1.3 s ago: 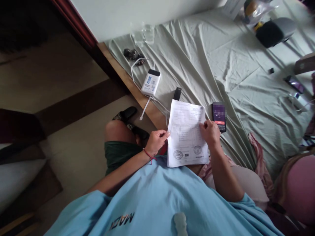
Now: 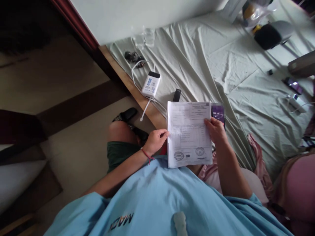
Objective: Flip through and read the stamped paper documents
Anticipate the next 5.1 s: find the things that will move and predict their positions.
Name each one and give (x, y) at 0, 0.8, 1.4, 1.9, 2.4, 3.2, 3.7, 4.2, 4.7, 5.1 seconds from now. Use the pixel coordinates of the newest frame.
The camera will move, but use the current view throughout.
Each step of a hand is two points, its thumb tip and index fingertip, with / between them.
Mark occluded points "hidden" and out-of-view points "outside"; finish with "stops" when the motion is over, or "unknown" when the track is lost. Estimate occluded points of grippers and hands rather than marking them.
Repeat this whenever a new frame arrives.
stack of stamped paper documents: (190, 134) (189, 139) (190, 138) (190, 139) (189, 137) (186, 138) (187, 140) (188, 134) (186, 130) (186, 131)
left hand: (170, 133)/(168, 138) (168, 108)/(170, 108) stops
right hand: (204, 120)/(201, 119) (200, 124)/(198, 126) (200, 123)/(200, 123) (199, 125)/(200, 125) (201, 123)/(201, 124) (184, 113)/(173, 106) (197, 115)/(196, 104) (207, 129)/(204, 131) (206, 127)/(204, 127) (204, 129)/(204, 130)

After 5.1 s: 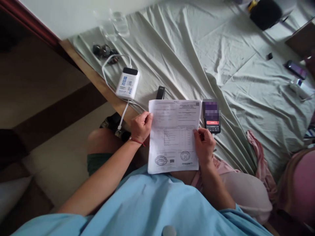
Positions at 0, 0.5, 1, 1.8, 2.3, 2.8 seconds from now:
right hand: (196, 131)/(196, 132) (198, 131)/(198, 133) (200, 131)/(199, 130) (192, 155)/(186, 153) (189, 165)/(176, 148) (203, 131)/(201, 128)

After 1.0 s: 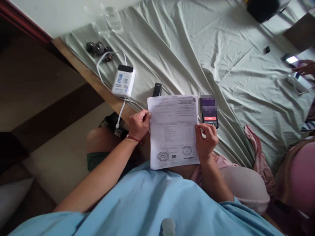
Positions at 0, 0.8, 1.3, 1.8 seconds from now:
right hand: (198, 127)/(197, 126) (190, 150)/(184, 148) (187, 160)/(174, 144) (201, 127)/(199, 124)

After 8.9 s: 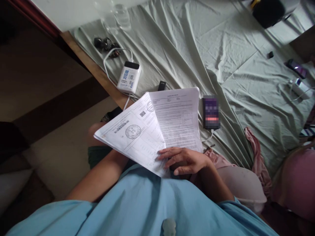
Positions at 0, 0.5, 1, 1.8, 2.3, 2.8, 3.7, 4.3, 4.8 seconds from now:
stack of stamped paper documents: (165, 128) (170, 127) (174, 124) (172, 124) (164, 129) (167, 131) (176, 125) (184, 123) (177, 139)
right hand: (176, 178)/(164, 171) (199, 128)/(201, 121) (199, 129)/(197, 129) (193, 133)/(191, 132) (174, 179)/(169, 181) (186, 164)/(180, 131) (198, 128)/(203, 119) (201, 130)/(200, 125) (192, 141)/(189, 137)

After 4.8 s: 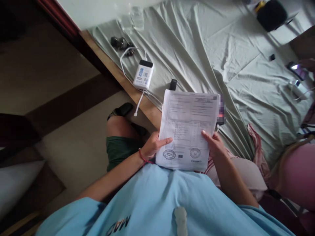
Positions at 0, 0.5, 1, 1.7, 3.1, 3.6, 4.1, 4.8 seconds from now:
stack of stamped paper documents: (188, 131) (186, 137) (190, 138) (191, 141) (183, 134) (184, 131) (182, 132) (183, 134)
left hand: (174, 140)/(176, 136) (176, 147)/(175, 143) (181, 121)/(179, 124) (184, 125)/(183, 128) unknown
right hand: (201, 133)/(197, 131) (196, 142)/(193, 140) (202, 143)/(199, 140) (221, 118)/(219, 106) (178, 102)/(178, 105) (178, 98)/(179, 101) (177, 98)/(166, 97) (206, 112)/(206, 101)

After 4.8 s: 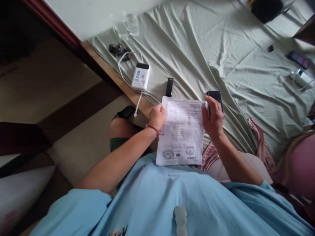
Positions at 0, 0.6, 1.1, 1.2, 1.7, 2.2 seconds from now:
stack of stamped paper documents: (182, 131) (180, 124) (186, 116) (185, 117) stops
left hand: (162, 107)/(163, 113) (154, 107)/(156, 113) (164, 116)/(163, 118) stops
right hand: (203, 107)/(202, 97) (202, 121)/(199, 124) (206, 119)/(203, 120) (206, 119)/(204, 120) (202, 121)/(202, 123) (203, 121)/(204, 120)

